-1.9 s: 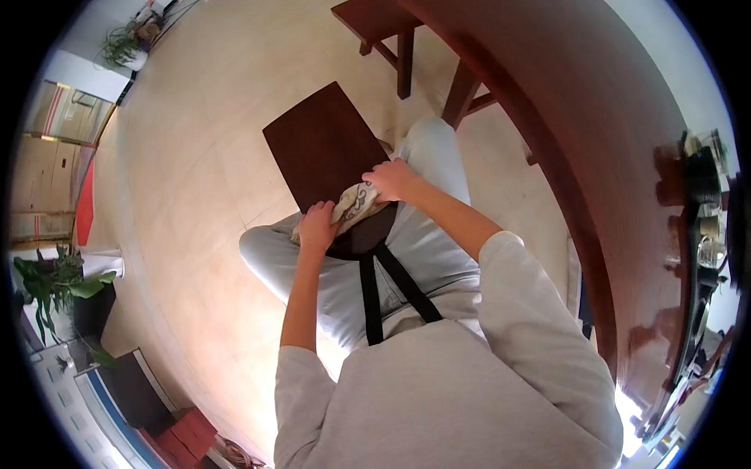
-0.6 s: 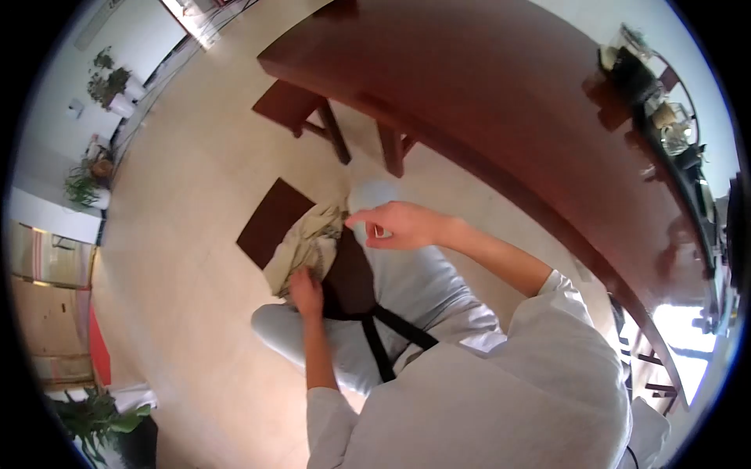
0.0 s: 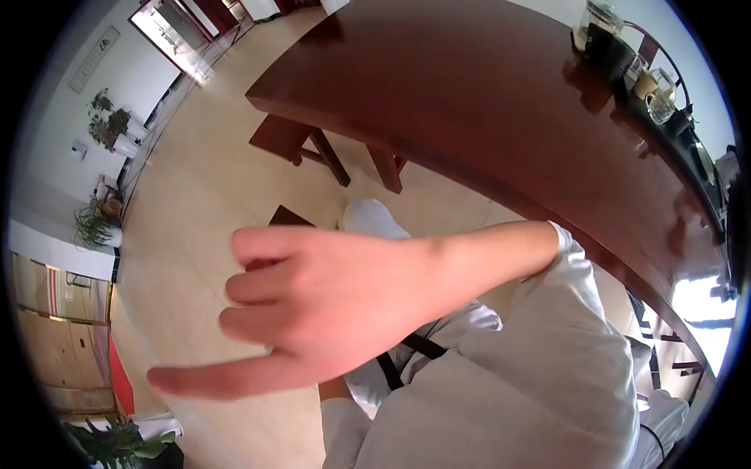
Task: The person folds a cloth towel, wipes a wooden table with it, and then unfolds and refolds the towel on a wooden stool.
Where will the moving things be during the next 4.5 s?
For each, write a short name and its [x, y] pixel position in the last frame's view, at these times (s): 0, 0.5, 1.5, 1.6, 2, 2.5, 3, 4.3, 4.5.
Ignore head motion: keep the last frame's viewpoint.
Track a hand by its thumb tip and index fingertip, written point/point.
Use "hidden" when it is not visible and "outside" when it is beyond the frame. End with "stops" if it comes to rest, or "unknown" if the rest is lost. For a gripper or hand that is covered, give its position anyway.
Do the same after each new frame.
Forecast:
beige patterned towel: [311, 266] [311, 265] [311, 266] [312, 266] [311, 267] [316, 267] [312, 275] [261, 260] [297, 270]
left hand: [322, 308]/[315, 303] [319, 310]/[313, 302] [326, 299]/[315, 287] [328, 299]/[315, 287] [322, 298]/[316, 290] [330, 302]/[325, 288] [318, 312]/[310, 302] [270, 319]/[269, 312] [308, 329]/[308, 324]
right hand: [267, 334]/[179, 352] [226, 396]/[154, 382] [342, 228]/[346, 218] [342, 227]/[346, 219] [341, 230]/[344, 220] [332, 297]/[319, 290] [341, 276]/[331, 275] [310, 243]/[303, 242] [349, 267]/[343, 267]

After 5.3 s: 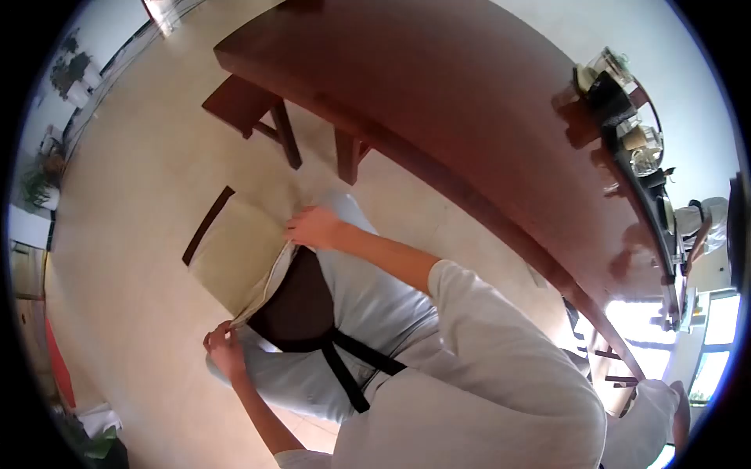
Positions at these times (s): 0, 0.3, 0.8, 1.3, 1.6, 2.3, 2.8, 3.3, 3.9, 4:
beige patterned towel: [243, 254] [242, 256] [244, 257] [244, 255] [243, 256] [236, 261] [235, 262] [231, 265] [187, 297] [153, 278]
left hand: [229, 328]/[226, 322] [224, 325]/[220, 318] [228, 327]/[224, 323] [226, 323]/[223, 318] [229, 327]/[227, 323] [221, 322]/[217, 319] [218, 321]/[215, 319] [218, 341]/[215, 336] [103, 321]/[98, 312] [94, 330]/[87, 321]
right hand: [295, 243]/[291, 237] [291, 241]/[289, 232] [285, 243]/[292, 231] [287, 237]/[287, 226] [285, 237]/[283, 227] [286, 234]/[278, 231] [287, 234]/[286, 224] [305, 240]/[300, 233] [179, 157]/[178, 144] [183, 151]/[170, 125]

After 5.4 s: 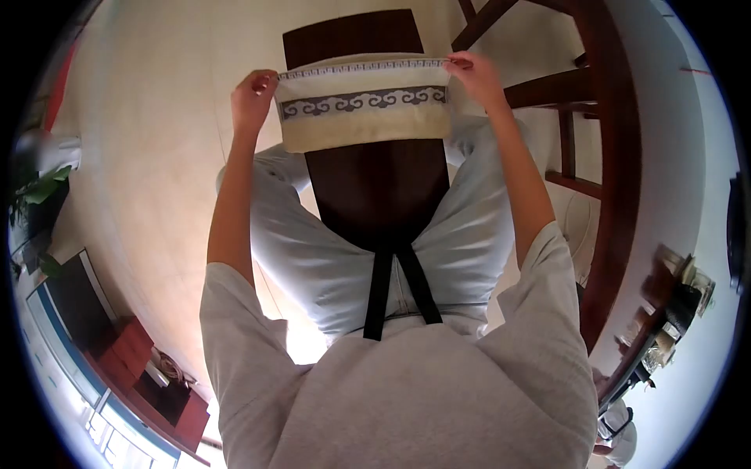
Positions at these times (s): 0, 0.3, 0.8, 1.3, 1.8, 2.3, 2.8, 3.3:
beige patterned towel: [364, 106] [363, 105] [365, 107] [364, 107] [362, 75] [361, 101] [346, 80] [369, 90]
left hand: [273, 79]/[273, 73] [278, 75]/[277, 71] [281, 76]/[283, 76] [276, 78]/[278, 74] [245, 85]/[244, 73] [283, 159]/[283, 145] [264, 90]/[267, 84] [291, 90]/[288, 93]
right hand: [443, 66]/[446, 59] [436, 62]/[439, 59] [434, 61]/[440, 62] [436, 61]/[440, 58] [473, 57]/[477, 46] [455, 125]/[457, 116] [436, 59]/[436, 53] [444, 68]/[447, 63]

